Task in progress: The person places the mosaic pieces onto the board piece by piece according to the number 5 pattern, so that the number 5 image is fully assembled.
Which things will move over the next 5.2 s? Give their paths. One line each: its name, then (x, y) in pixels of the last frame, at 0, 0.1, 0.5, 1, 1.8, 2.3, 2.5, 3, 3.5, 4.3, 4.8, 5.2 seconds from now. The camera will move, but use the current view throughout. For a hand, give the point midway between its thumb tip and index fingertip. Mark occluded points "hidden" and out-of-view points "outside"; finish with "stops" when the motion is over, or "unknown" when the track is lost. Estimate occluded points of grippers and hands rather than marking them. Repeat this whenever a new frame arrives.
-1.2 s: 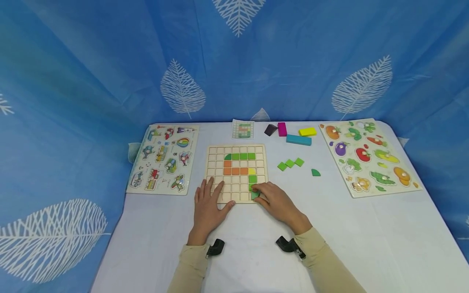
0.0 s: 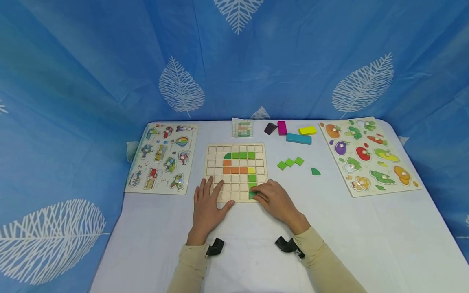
light green square tile: (282, 165) (282, 165) (282, 165) (279, 176) (258, 185) (244, 195) stops
light green square tile: (289, 162) (289, 162) (289, 162) (289, 162) (289, 162) (289, 162) (289, 162) (289, 162) (289, 162) (281, 175) (246, 190) (235, 195)
right hand: (253, 195) (254, 195) (276, 175) (282, 178) (262, 189) (246, 199) (245, 200) (245, 202) (284, 172) (284, 176) (250, 193) (237, 200)

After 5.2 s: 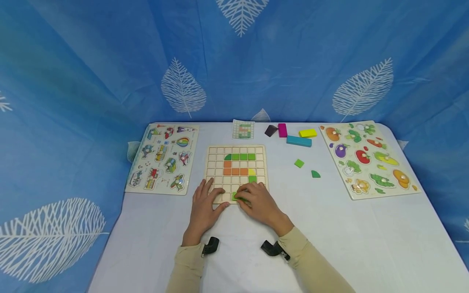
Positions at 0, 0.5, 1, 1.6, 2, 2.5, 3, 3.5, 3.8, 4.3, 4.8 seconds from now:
dark green quarter-circle tile: (316, 174) (316, 174) (316, 174) (316, 174) (306, 176) (306, 176) (253, 189) (227, 196) stops
right hand: (237, 201) (236, 202) (249, 195) (317, 175) (306, 175) (308, 176) (254, 189) (226, 200) (225, 200) (226, 200) (262, 185)

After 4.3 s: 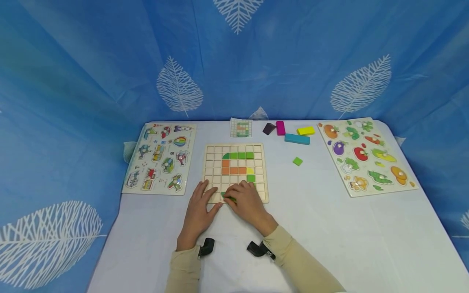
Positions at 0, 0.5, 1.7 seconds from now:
right hand: (225, 200) (260, 185) unknown

